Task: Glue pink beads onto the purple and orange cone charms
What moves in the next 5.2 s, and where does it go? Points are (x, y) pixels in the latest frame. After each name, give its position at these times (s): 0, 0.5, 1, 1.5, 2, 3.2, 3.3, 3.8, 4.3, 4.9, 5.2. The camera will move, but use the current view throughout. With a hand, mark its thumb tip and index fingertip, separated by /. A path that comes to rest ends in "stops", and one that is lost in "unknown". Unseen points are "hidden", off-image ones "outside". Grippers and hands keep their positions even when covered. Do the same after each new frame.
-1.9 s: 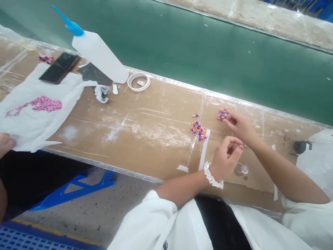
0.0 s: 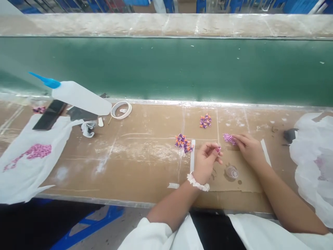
purple and orange cone charm: (219, 149) (225, 154) (230, 158) (231, 158) (233, 159) (231, 158) (227, 155) (224, 150) (226, 154) (232, 161) (232, 162)
left hand: (221, 149)/(218, 148) (227, 154)/(225, 154) (233, 159)/(234, 161) (233, 162)/(232, 166) (235, 163)/(234, 168) (233, 160)/(233, 162) (229, 157)/(231, 157) (228, 155)/(221, 143) (230, 157)/(223, 144) (235, 163)/(235, 159) (237, 164)/(235, 160)
right hand: (236, 138)/(231, 138) (238, 139)/(237, 141) (233, 160)/(231, 160) (236, 164)/(235, 161) (236, 166)/(236, 167) (245, 167)/(250, 172) (245, 168)/(247, 174) (239, 172)/(246, 179) (246, 165)/(249, 171) (239, 167)/(240, 171) (239, 167)/(238, 171)

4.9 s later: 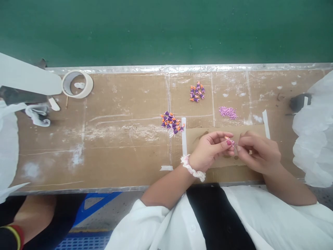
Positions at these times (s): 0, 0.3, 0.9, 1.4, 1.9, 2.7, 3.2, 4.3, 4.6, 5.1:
purple and orange cone charm: (230, 142) (230, 142) (231, 144) (234, 148) (235, 147) (237, 148) (237, 148) (234, 145) stops
left hand: (234, 144)/(233, 138) (236, 144)/(233, 138) (238, 147)/(234, 143) (237, 152)/(239, 143) (236, 152)/(238, 138) (238, 157)/(246, 136) (240, 159)/(247, 136) (236, 146)/(236, 145) (236, 147)/(236, 145) (237, 148)/(235, 148)
right hand: (238, 146)/(239, 151) (237, 147)/(236, 152) (237, 146)/(237, 153) (240, 154)/(240, 152) (236, 152)/(233, 151) (236, 151)/(235, 152) (236, 152)/(236, 154) (240, 148)/(241, 149) stops

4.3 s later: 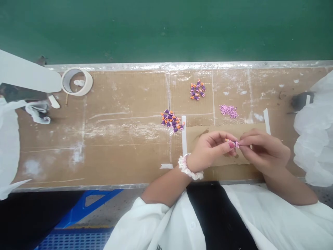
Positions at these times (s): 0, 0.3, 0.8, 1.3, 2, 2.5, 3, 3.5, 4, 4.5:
purple and orange cone charm: (234, 144) (234, 144) (234, 146) (235, 147) (237, 148) (242, 154) (242, 150) stops
small pink bead: (238, 144) (238, 145) (237, 147) (238, 147) (240, 149) (244, 154) (244, 150) stops
left hand: (237, 145)/(237, 144) (237, 145)/(236, 144) (237, 146)/(235, 146) (238, 146)/(237, 147) (238, 149)/(238, 148) (240, 156)/(238, 154) (236, 154)/(243, 154) (234, 155)/(246, 156) (235, 159)/(247, 156) (234, 158)/(246, 156)
right hand: (240, 146)/(241, 148) (239, 146)/(239, 148) (239, 147)/(241, 150) (241, 147)/(244, 153) (241, 147)/(243, 155) (242, 152)/(244, 157) (245, 155)/(248, 159) stops

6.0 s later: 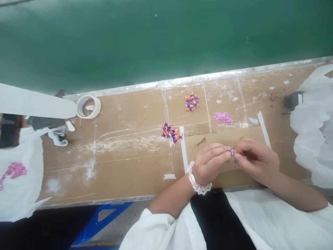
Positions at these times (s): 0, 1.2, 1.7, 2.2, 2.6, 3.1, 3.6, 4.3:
purple and orange cone charm: hidden hidden hidden (208, 135) (207, 140) (219, 147) (219, 149) (222, 151)
left hand: (228, 160)/(235, 158) (164, 125)/(169, 126) (163, 108)/(169, 101) (208, 135)/(208, 134) (206, 136)/(206, 144) (226, 150)/(224, 151) (225, 150)/(223, 154) (228, 154)/(226, 156)
right hand: (235, 152)/(237, 159) (241, 138)/(251, 148) (242, 122)/(239, 117) (234, 122)/(232, 124) (237, 123)/(237, 125) (230, 147)/(228, 151) (230, 150)/(226, 152) (229, 152)/(231, 156)

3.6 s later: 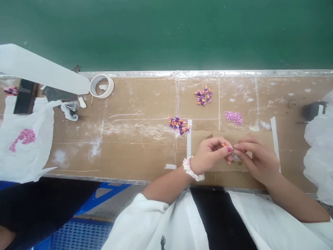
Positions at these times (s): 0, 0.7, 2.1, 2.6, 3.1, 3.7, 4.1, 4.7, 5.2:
purple and orange cone charm: (228, 147) (230, 150) (222, 140) (218, 134) (224, 141) (231, 149) (232, 150) (231, 149) (220, 134)
left hand: (234, 149)/(230, 154) (237, 153)/(234, 156) (228, 140)/(226, 143) (225, 136)/(223, 136) (230, 142)/(225, 146) (235, 148)/(229, 154) (237, 150)/(227, 154) (236, 150)/(227, 154) (224, 135)/(220, 137)
right hand: (237, 150)/(235, 151) (237, 153)/(239, 157) (246, 154)/(249, 161) (239, 155)/(246, 162) (244, 152)/(246, 159) (238, 153)/(239, 158) (237, 153)/(238, 157) (236, 154)/(236, 159) (245, 141)/(245, 143)

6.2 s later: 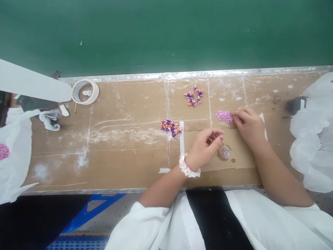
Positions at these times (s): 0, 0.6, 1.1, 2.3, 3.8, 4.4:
purple and orange cone charm: (221, 137) (223, 143) (223, 144) hidden hidden hidden
purple and orange cone charm: hidden hidden (178, 131) (178, 131) (210, 136) (220, 144)
left hand: (222, 139)/(225, 136) (225, 143)/(225, 143) (226, 145)/(224, 148) (227, 151)/(227, 152) (215, 137)/(208, 139) (222, 143)/(219, 145)
right hand: (234, 116)/(232, 117) (231, 136)/(230, 137) (230, 146)/(226, 145) (230, 149)/(231, 154) (240, 143)/(244, 148) (234, 147)/(238, 153)

